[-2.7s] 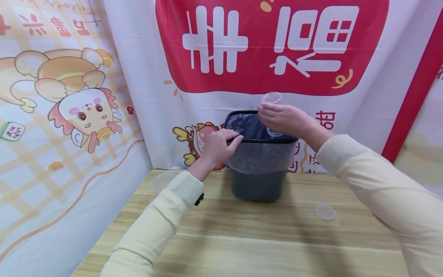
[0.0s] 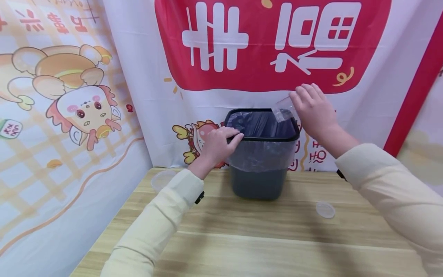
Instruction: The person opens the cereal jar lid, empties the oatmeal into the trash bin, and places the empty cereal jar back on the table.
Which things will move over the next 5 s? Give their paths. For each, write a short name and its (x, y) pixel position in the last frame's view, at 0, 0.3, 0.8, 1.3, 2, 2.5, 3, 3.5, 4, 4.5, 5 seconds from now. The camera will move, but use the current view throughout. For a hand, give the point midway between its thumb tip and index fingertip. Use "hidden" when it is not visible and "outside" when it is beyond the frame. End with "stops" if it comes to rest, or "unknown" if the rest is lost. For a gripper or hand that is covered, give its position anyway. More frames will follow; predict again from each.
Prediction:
small clear plastic jar: (288, 108) (300, 107) (320, 117) (336, 141) (339, 171) (338, 181) (336, 184) stops
right hand: (292, 104) (304, 107) (319, 123) (329, 144) (330, 174) (328, 183) (327, 185) (327, 184) (331, 188) (339, 191) (324, 198)

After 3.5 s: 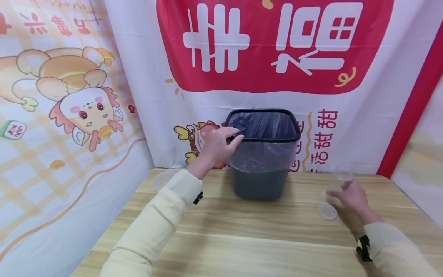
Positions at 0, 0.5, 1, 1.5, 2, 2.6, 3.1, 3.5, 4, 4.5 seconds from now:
wide clear jar with oatmeal: (166, 186) (166, 186) (166, 186) (166, 186) (166, 186) (165, 195) (164, 196) (163, 197) (176, 200) (201, 206)
large clear screw lid: (165, 179) (165, 179) (165, 179) (165, 179) (165, 179) (164, 182) (164, 182) (165, 182) (178, 182) (206, 188)
left hand: (237, 133) (217, 127) (179, 134) (152, 155) (147, 177) (159, 189) (162, 189) (166, 189) (176, 190) (201, 198)
right hand: (329, 186) (333, 189) (341, 193) (326, 199) (308, 204) (286, 213) (272, 223) (265, 229) (259, 228) (246, 218)

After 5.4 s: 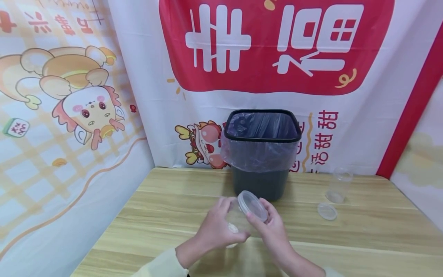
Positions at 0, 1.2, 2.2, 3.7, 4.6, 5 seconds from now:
wide clear jar with oatmeal: (242, 218) (247, 227) stops
large clear screw lid: (253, 207) (261, 215) (260, 211) (262, 215) stops
left hand: (241, 216) (249, 226) stops
right hand: (251, 205) (254, 214) (254, 211) (257, 214) (254, 211) (255, 215)

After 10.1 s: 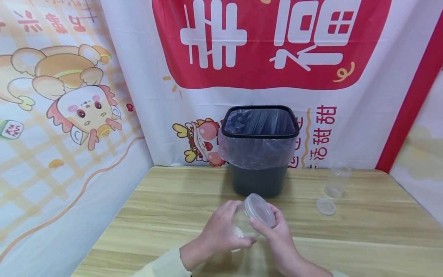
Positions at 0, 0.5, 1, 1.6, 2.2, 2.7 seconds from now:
large clear screw lid: (260, 210) (260, 211) (261, 209) (267, 206) (285, 201) (298, 201)
right hand: (254, 211) (255, 211) (256, 209) (261, 205) (277, 201) (293, 198)

